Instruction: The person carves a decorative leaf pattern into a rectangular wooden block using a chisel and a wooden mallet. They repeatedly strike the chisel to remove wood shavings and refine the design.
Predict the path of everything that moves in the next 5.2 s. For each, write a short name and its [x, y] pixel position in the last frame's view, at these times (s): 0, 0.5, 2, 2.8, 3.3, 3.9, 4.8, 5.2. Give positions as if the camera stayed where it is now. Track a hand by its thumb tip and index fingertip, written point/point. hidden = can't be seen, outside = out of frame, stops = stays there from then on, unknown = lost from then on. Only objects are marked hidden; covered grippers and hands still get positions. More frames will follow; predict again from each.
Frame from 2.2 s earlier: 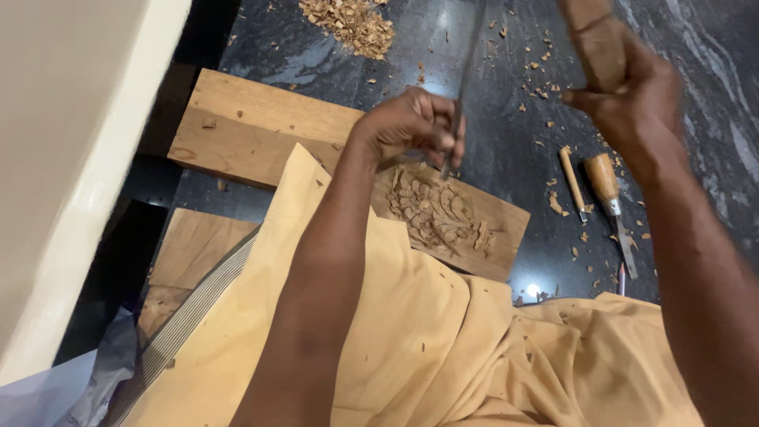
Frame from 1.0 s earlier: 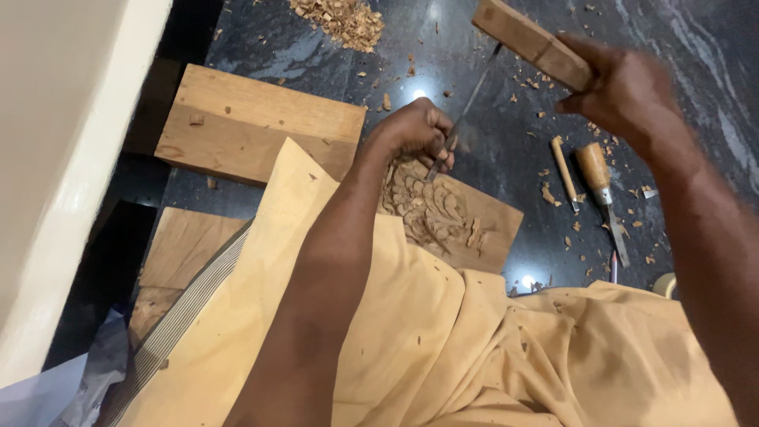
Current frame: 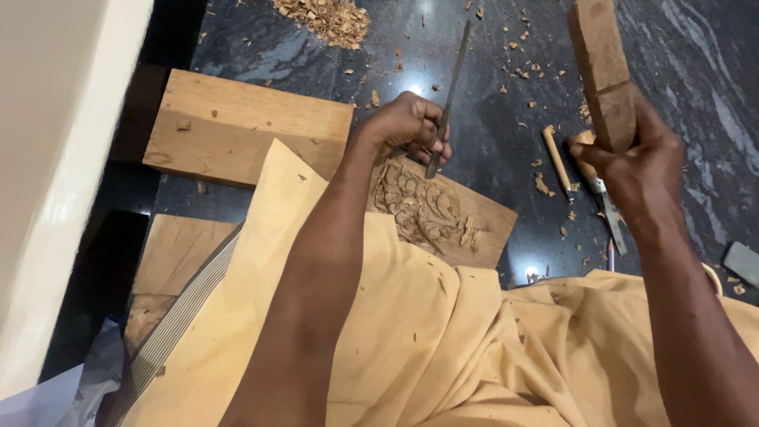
long thin metal chisel: [448, 102] [477, 115] [493, 158] [461, 79] [411, 158] [415, 163] [404, 160] [419, 165]
wooden mallet: [605, 74] [575, 56] [631, 126] [642, 178] [608, 191] [600, 196] [596, 196] [625, 187]
left hand: [438, 143]/[446, 135] [452, 156]/[460, 151] [462, 174]/[464, 176] [463, 98]/[465, 94] [408, 152]/[410, 152] [422, 176]/[425, 176] [432, 164]/[434, 177] [445, 171]/[444, 180]
right hand: [573, 148]/[615, 89] [565, 121]/[593, 54] [580, 185]/[620, 152] [589, 225]/[628, 199] [567, 246]/[611, 204] [565, 253]/[603, 210] [564, 252]/[602, 208] [590, 244]/[656, 188]

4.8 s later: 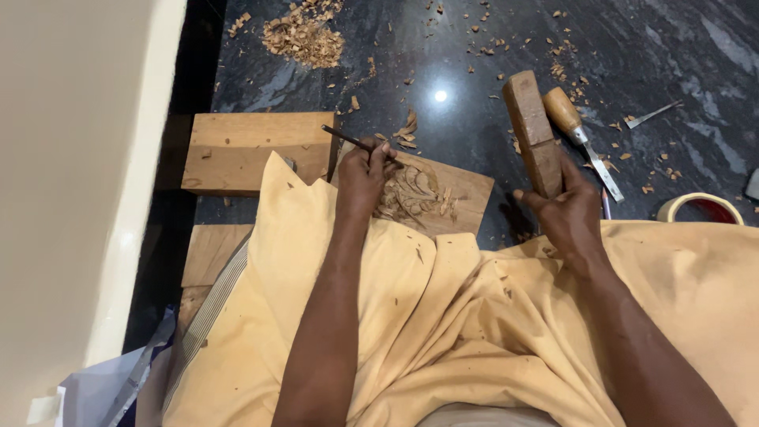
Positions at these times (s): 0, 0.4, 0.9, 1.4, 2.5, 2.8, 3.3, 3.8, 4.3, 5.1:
long thin metal chisel: [362, 145] [375, 146] [389, 161] [388, 159] [389, 98] [402, 94] [395, 88] [426, 92] [432, 91] [385, 73]
wooden mallet: [535, 136] [530, 120] [397, 113] [439, 137] [499, 160] [495, 158] [494, 160] [512, 40] [528, 4] [514, 41]
left hand: [385, 143]/[392, 154] [397, 146]/[401, 155] [402, 162]/[402, 157] [398, 157]/[396, 163] [403, 124]/[403, 120] [411, 135]/[411, 131] [404, 129]/[405, 126] [415, 136]/[415, 135] [420, 137]/[419, 136] [396, 108]/[396, 103]
right hand: [518, 194]/[546, 147] [518, 177]/[555, 114] [458, 134]/[435, 87] [495, 168]/[468, 116] [477, 199]/[488, 184] [472, 195]/[485, 186] [473, 196]/[483, 187] [491, 111]/[518, 56] [502, 69]/[518, 13] [506, 109]/[529, 52]

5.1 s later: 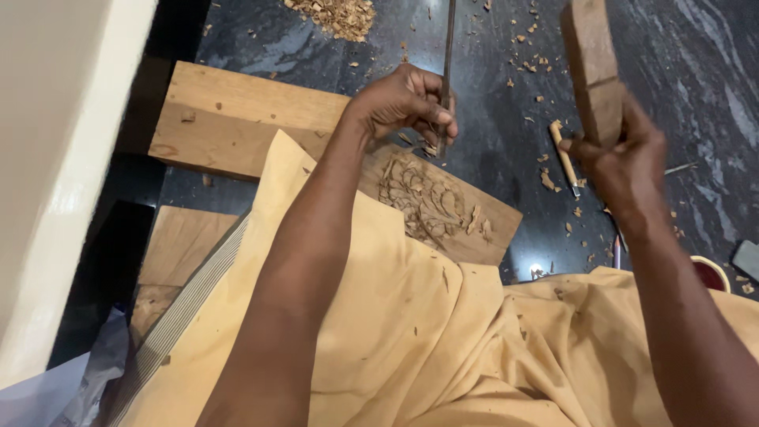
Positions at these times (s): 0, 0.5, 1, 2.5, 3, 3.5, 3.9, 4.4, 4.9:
long thin metal chisel: [447, 74] [460, 94] [470, 105] [485, 146] [470, 124] [459, 91] [463, 105] [465, 108] [445, 80]
wooden mallet: [595, 76] [620, 70] [581, 51] [591, 112] [613, 115] [603, 143] [636, 71] [588, 53] [610, 72]
left hand: [449, 118]/[451, 112] [444, 140]/[448, 136] [445, 150]/[447, 148] [446, 167]/[448, 166] [445, 151]/[446, 152] [438, 134]/[442, 130] [439, 144]/[443, 141] [437, 151]/[439, 148] [437, 124]/[437, 117]
right hand: [566, 147]/[605, 92] [579, 142]/[629, 79] [557, 108]/[592, 33] [579, 156]/[613, 139] [569, 176]/[605, 143] [558, 196]/[590, 161] [570, 143]/[610, 110] [556, 124]/[589, 68] [570, 138]/[613, 88]

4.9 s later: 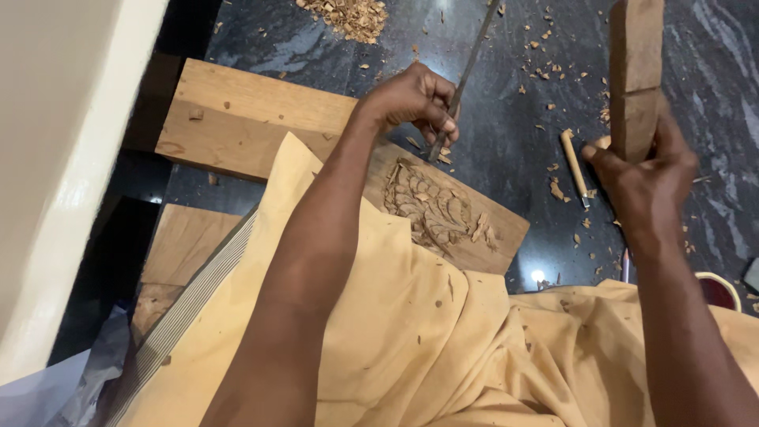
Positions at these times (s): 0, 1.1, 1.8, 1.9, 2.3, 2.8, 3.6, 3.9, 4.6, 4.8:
long thin metal chisel: [463, 83] [469, 117] [464, 95] [462, 99] [449, 61] [467, 108] [447, 63] [466, 81] [470, 100] [470, 98]
wooden mallet: [636, 83] [560, 61] [572, 42] [557, 44] [596, 38] [645, 50] [623, 74] [597, 110] [565, 55] [563, 56]
left hand: [452, 127]/[453, 120] [444, 150]/[448, 149] [441, 142]/[446, 136] [439, 145]/[445, 138] [447, 111]/[447, 108] [443, 138]/[450, 138] [430, 111]/[437, 106] [445, 126]/[450, 121] [439, 139]/[447, 138] [438, 136]/[446, 135]
right hand: [589, 149]/[637, 100] [571, 95]/[596, 56] [555, 103]/[596, 30] [551, 118]/[585, 39] [562, 111]/[616, 33] [585, 123]/[636, 69] [572, 146]/[613, 108] [556, 170]/[601, 125] [554, 133]/[601, 62] [555, 125]/[605, 56]

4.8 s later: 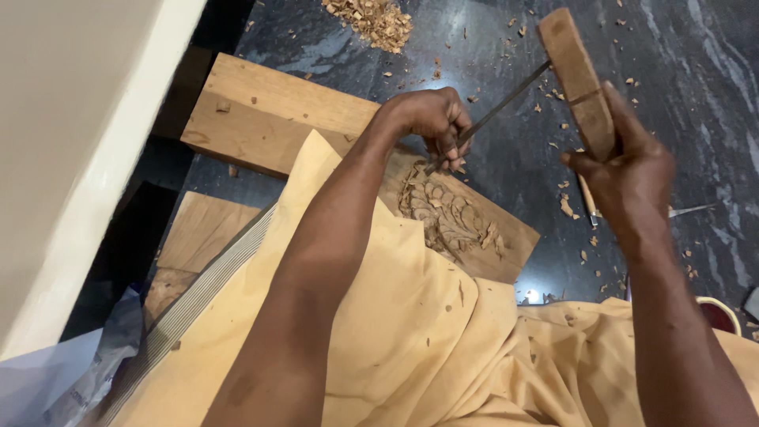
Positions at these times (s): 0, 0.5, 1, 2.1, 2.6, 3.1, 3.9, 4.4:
long thin metal chisel: [486, 120] [478, 112] [484, 114] [444, 90] [418, 100] [361, 93] [315, 145] [315, 146]
wooden mallet: [579, 88] [643, 92] [597, 80] [615, 39] [468, 10] [596, 200] [693, 315] [693, 315]
wooden block with carved leaf: [458, 222] [458, 222] [458, 222] [458, 222] [458, 222] [458, 222] [463, 243] [507, 147]
left hand: [453, 154]/[461, 153] [449, 150]/[459, 148] [451, 150]/[461, 148] [431, 134]/[431, 131] [420, 132]/[420, 124] [381, 88]/[381, 88] [350, 135]/[357, 133] [346, 135]/[356, 135]
right hand: [567, 151]/[619, 91] [587, 159]/[639, 114] [557, 152]/[607, 94] [562, 113]/[626, 41] [528, 56]/outside [567, 239]/[601, 193] [469, 302]/[509, 233] [489, 208]/[548, 156]

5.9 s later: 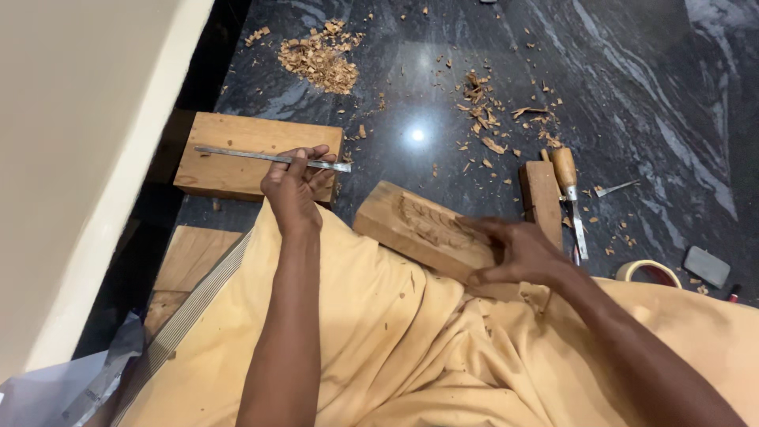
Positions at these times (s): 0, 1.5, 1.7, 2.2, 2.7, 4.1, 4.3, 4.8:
long thin metal chisel: [275, 158] [270, 165] [274, 166] [272, 165] [287, 163] [510, 206] [517, 215] [517, 215]
wooden block with carved leaf: [436, 237] [411, 191] [418, 194] stops
short dark carving tool: hidden hidden hidden hidden hidden [588, 236] [592, 237] [508, 250]
left hand: [300, 150]/[307, 149] [298, 153]/[303, 150] [301, 150]/[305, 146] [301, 148]/[305, 144] [307, 147]/[320, 150] [507, 218]/[504, 218] [494, 199]/[490, 205] [514, 285]/[511, 279]
right hand: [470, 281]/[461, 218] [423, 235]/[451, 159] [418, 224]/[418, 198] [491, 187]/[491, 190] [544, 238]/[555, 208] [597, 219]/[606, 205] [595, 210]/[607, 198] [505, 231]/[514, 218]

